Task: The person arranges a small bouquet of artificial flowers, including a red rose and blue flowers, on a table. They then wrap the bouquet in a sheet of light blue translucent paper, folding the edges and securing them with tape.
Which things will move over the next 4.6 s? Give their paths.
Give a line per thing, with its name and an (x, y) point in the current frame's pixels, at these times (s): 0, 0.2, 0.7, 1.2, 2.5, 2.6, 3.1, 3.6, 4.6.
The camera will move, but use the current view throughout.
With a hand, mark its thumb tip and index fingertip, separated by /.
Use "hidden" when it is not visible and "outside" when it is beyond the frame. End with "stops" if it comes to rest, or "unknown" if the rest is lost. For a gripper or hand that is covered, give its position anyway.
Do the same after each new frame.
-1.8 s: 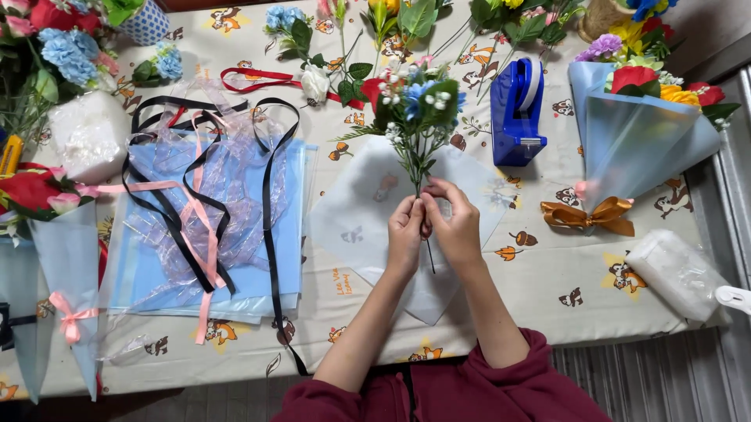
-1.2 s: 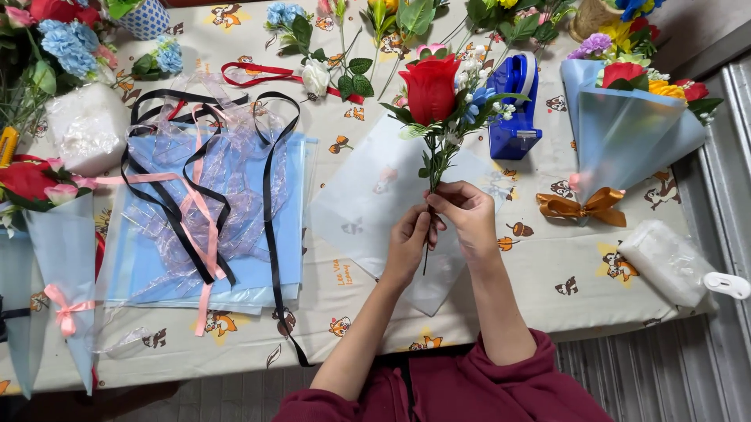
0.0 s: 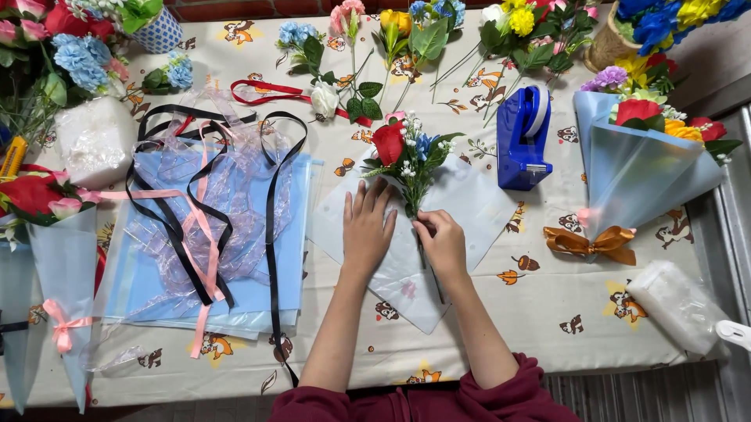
left hand: (397, 211)/(391, 187) (397, 210)/(391, 187) (398, 209)/(391, 191) (398, 211)/(393, 194) (420, 248)/(415, 249) (419, 248)/(416, 250) (421, 250)/(420, 246) (417, 250)/(420, 244) (414, 250)/(418, 244)
right hand: (416, 223)/(419, 215) (414, 221)/(417, 215) (411, 219)/(413, 215) (415, 220)/(418, 214) (412, 221)/(417, 219) (412, 220)/(417, 220) (416, 219)/(418, 219) (561, 170)/(559, 165) (533, 179)/(533, 182)

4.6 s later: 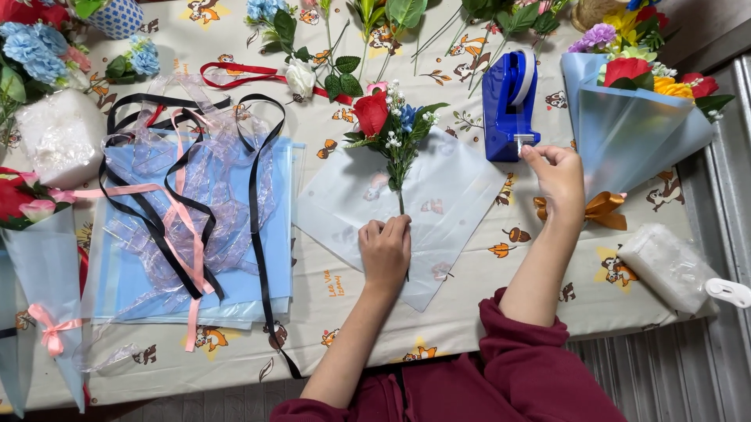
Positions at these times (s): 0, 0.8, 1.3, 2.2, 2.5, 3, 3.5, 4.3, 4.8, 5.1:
left hand: (404, 228)/(408, 222) (405, 230)/(408, 230) (408, 227)/(409, 229) (410, 225)/(410, 229) (409, 225)/(410, 229) (407, 227)/(409, 228) (404, 226)/(408, 227) (403, 228)/(405, 228) (405, 227)/(402, 218) (405, 226)/(394, 208)
right hand: (521, 147)/(522, 151) (505, 164)/(509, 171) (401, 205)/(405, 205) (397, 204)/(395, 191) (405, 196)/(403, 190) (416, 194)/(396, 211) (434, 193)/(405, 213) (443, 206)/(419, 218) (450, 215)/(417, 215) (437, 214)/(410, 214)

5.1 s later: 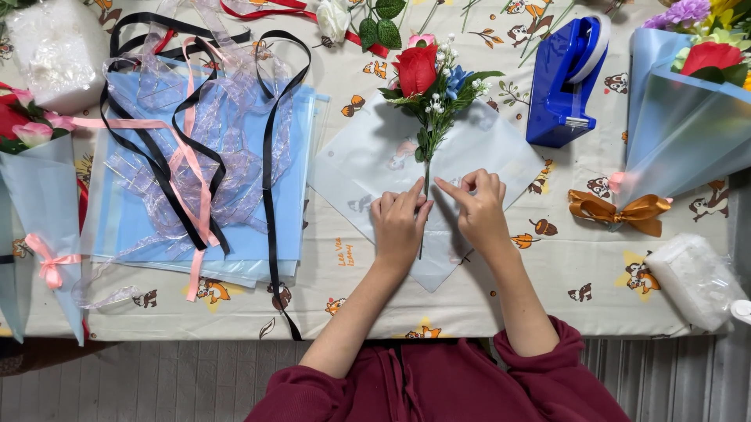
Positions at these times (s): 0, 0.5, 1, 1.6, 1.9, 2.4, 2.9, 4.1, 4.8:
left hand: (429, 202)/(421, 181) (429, 205)/(423, 186) (431, 206)/(427, 190) (428, 215)/(428, 187) (431, 222)/(427, 190) (426, 245)/(426, 190) (423, 244)/(426, 187) (431, 266)/(448, 244) (428, 266)/(452, 245)
right hand: (465, 192)/(435, 189) (456, 201)/(432, 194) (453, 218)/(437, 192) (437, 281)/(440, 262) (436, 259)/(443, 255) (436, 237)/(446, 245) (433, 233)/(445, 234) (505, 168)/(509, 177) (587, 93)/(590, 103)

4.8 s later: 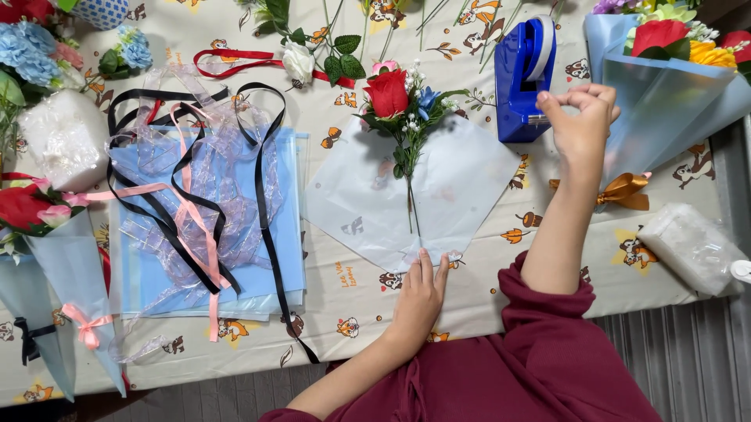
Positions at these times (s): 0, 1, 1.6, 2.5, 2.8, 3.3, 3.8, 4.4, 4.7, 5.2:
left hand: (425, 277)/(443, 255) (430, 276)/(443, 256) (434, 277)/(438, 269) (436, 278)/(437, 272) (434, 276)/(441, 263) (429, 276)/(440, 259) (419, 276)/(423, 268) (415, 269)/(424, 252) (414, 267)/(424, 248) (411, 260)/(425, 236)
right hand: (542, 95)/(547, 103) (471, 207)/(466, 204) (420, 238)/(420, 210) (416, 242)/(434, 223) (441, 250)/(429, 238) (456, 260)/(440, 244) (445, 257)/(451, 256) (420, 235)/(421, 237) (456, 232)/(461, 231) (434, 247)/(446, 242)

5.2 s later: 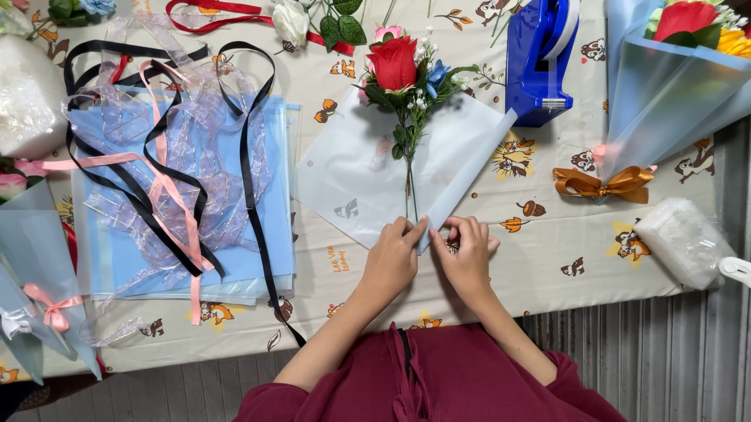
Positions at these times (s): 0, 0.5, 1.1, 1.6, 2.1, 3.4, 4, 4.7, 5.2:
small bouquet with red rose and blue flowers: (410, 101) (410, 101) (406, 86) (401, 78) (401, 81) (400, 72) (399, 63) (393, 53) (392, 51)
light blue translucent wrapping sheet: (405, 170) (404, 168) (398, 154) (396, 154) (396, 156) (416, 145) (415, 142) stops
left hand: (408, 246)/(424, 222) (406, 244)/(423, 220) (437, 215)/(441, 202) (448, 212)/(432, 213) (444, 212)/(430, 204) (367, 190)/(357, 172) (430, 235)/(421, 222) (436, 238)/(434, 222) (437, 236)/(444, 222)
right hand: (432, 232)/(445, 227) (421, 242)/(437, 241) (447, 225)/(451, 221) (447, 235)/(443, 228) (441, 246)/(440, 233) (440, 232)/(452, 221) (437, 237)/(440, 231) (438, 237)/(454, 222) (449, 234)/(474, 220)

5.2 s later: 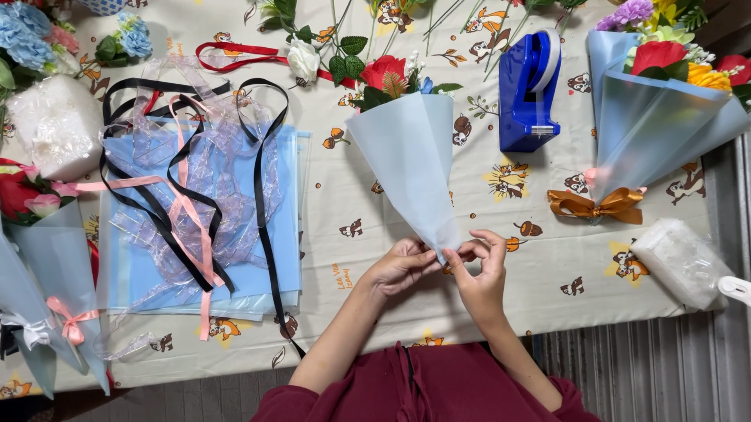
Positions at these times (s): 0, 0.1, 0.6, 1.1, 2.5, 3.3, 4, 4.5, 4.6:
small bouquet with red rose and blue flowers: (393, 86) (393, 85) (394, 84) (401, 84) (397, 100) (379, 83) (391, 104) stops
light blue translucent wrapping sheet: (413, 161) (417, 160) (420, 152) (427, 148) (443, 147) (406, 150) (414, 165) (406, 165) (407, 166)
left hand: (437, 253)/(444, 241) (442, 252)/(448, 239) (448, 250)/(449, 235) (429, 244)/(432, 226) (364, 150)/(368, 146) (351, 189)/(352, 180) (322, 209)/(330, 198) (426, 262)/(423, 233) (425, 256)/(421, 235)
right hand: (447, 250)/(471, 237) (452, 250)/(462, 246) (453, 249)/(453, 240) (457, 238)/(465, 226) (499, 221)/(498, 212) (430, 232)/(452, 201) (407, 263)/(404, 249) (444, 242)/(432, 231) (442, 245)/(431, 233)

